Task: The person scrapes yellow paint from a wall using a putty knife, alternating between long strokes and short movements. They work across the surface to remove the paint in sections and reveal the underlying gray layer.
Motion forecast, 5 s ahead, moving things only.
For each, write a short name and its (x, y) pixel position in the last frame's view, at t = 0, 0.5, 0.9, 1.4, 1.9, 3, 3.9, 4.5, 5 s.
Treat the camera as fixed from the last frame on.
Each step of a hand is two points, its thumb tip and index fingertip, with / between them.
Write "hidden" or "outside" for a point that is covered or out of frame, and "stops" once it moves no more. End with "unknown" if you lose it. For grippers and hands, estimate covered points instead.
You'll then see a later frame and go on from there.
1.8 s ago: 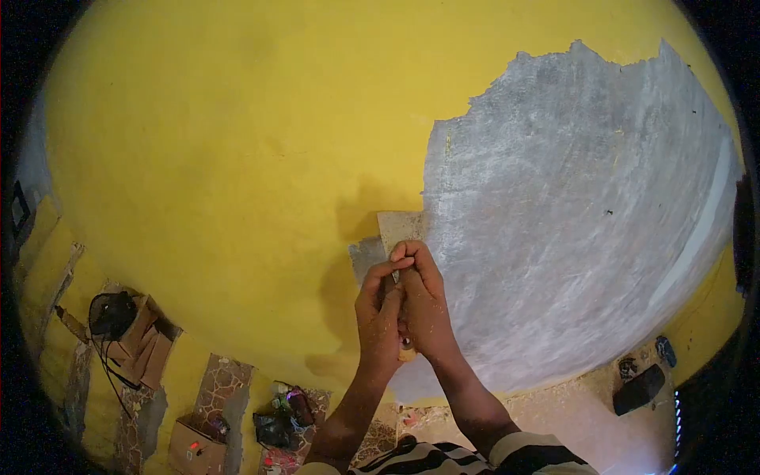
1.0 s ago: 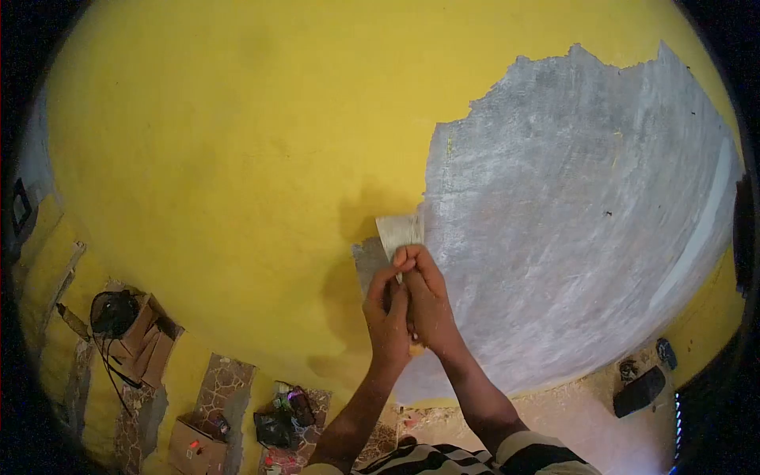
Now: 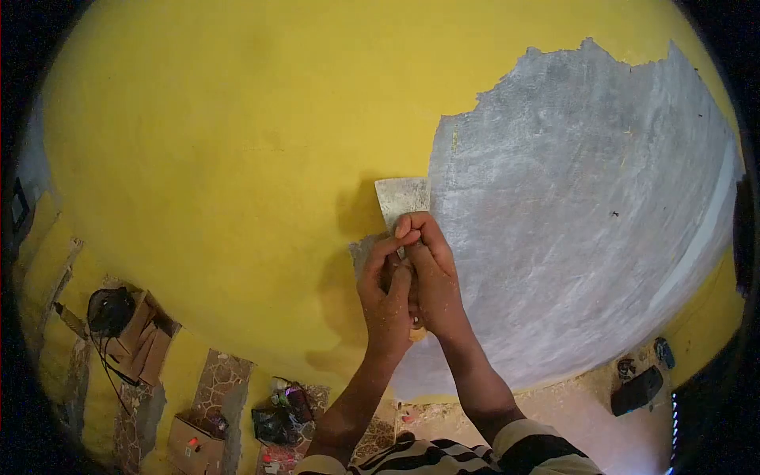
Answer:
metal putty knife with wooden handle: (404, 214) (407, 223) (407, 188) (411, 236) (405, 232) (373, 271) (365, 280) (375, 271) (384, 248)
left hand: (404, 267)/(408, 247) (412, 267)/(416, 248) (409, 240)/(412, 216) (401, 278)/(411, 260) (391, 272)/(402, 256) (366, 302)/(376, 293) (360, 301)/(370, 293) (366, 298)/(377, 291) (370, 282)/(382, 274)
right hand: (410, 242)/(401, 237) (415, 246)/(405, 240) (415, 222)/(403, 217) (412, 264)/(401, 261) (408, 256)/(397, 251) (376, 287)/(375, 260) (368, 297)/(368, 259) (376, 292)/(374, 257) (381, 277)/(373, 244)

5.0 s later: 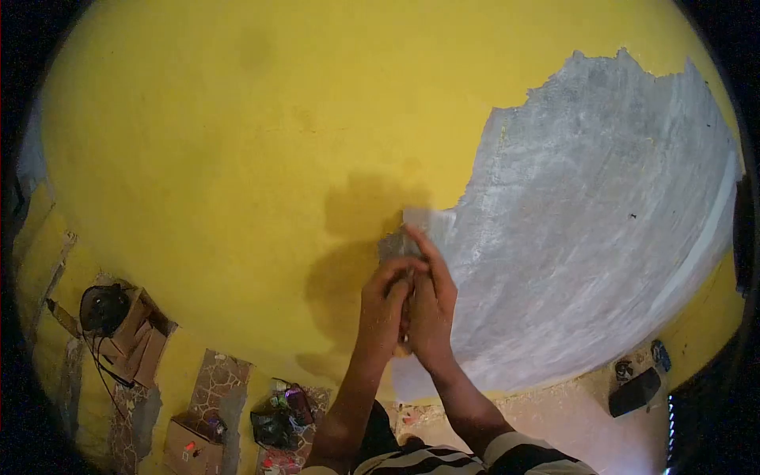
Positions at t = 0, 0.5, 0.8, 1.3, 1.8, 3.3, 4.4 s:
metal putty knife with wooden handle: (423, 245) (420, 261) (430, 240) (433, 267) (433, 251) (453, 243) (449, 225)
left hand: (406, 281)/(418, 272) (408, 295)/(419, 286) (417, 284)/(425, 274) (419, 298)/(429, 286) (424, 296)/(433, 286) (438, 287)/(451, 273) (433, 273)/(450, 259)
right hand: (420, 276)/(411, 240) (420, 289)/(406, 259) (428, 277)/(412, 250) (432, 285)/(414, 268) (435, 283)/(416, 268) (449, 279)/(432, 254) (451, 260)/(427, 239)

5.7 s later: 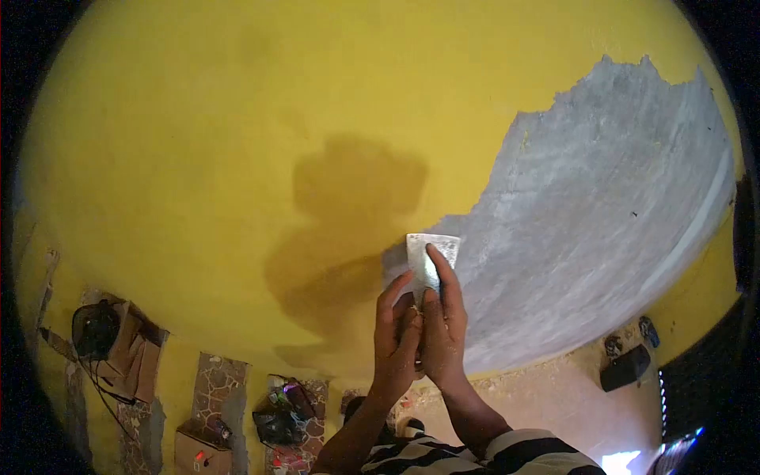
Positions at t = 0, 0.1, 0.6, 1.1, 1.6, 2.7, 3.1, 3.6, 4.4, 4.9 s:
metal putty knife with wooden handle: (424, 278) (411, 297) (386, 294) (387, 298) (399, 289) (396, 296) (399, 297) (414, 273) (400, 300) (405, 303)
left hand: (417, 313)/(403, 277) (410, 323)/(393, 288) (382, 330)/(371, 286) (381, 335)/(372, 288) (391, 320)/(380, 273) (388, 331)/(378, 281) (391, 335)/(381, 287) (400, 320)/(388, 270) (392, 338)/(377, 296) (397, 329)/(385, 300)
right hand: (431, 289)/(431, 253) (421, 304)/(419, 267) (392, 309)/(389, 269) (392, 312)/(384, 275) (404, 298)/(397, 262) (396, 308)/(387, 273) (400, 312)/(387, 278) (405, 294)/(396, 259) (395, 319)/(382, 288) (405, 318)/(392, 295)

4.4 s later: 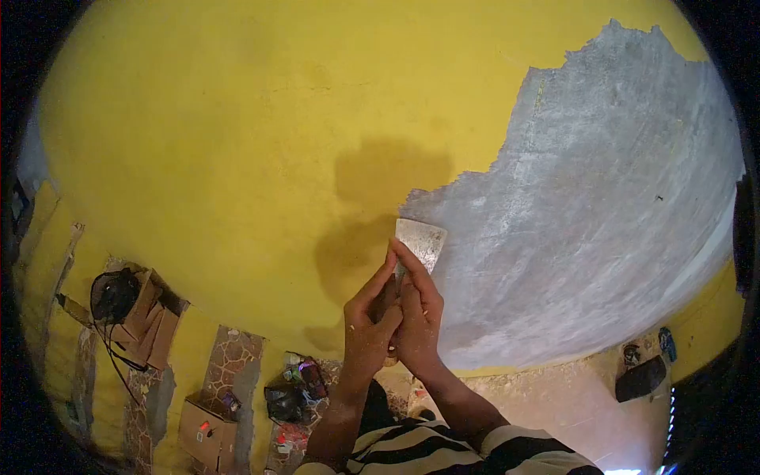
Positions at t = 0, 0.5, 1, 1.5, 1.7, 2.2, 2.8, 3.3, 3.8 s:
metal putty knife with wooden handle: (414, 258) (422, 270) (420, 270) (420, 256) (436, 216) (425, 251) (431, 233) (428, 275) (455, 368)
left hand: (403, 298)/(391, 254) (412, 298)/(403, 266) (407, 295)/(413, 284) (406, 279)/(411, 261) (417, 253)/(422, 232) (412, 270)/(419, 258) (415, 269)/(424, 259) (419, 296)/(427, 290) (373, 383)/(370, 374)
right hand: (407, 277)/(396, 244) (421, 284)/(409, 259) (415, 288)/(402, 282) (415, 270)/(401, 268) (428, 243)/(408, 243) (423, 259)/(404, 267) (427, 256)/(410, 264) (431, 290)/(419, 298) (463, 375)/(464, 374)

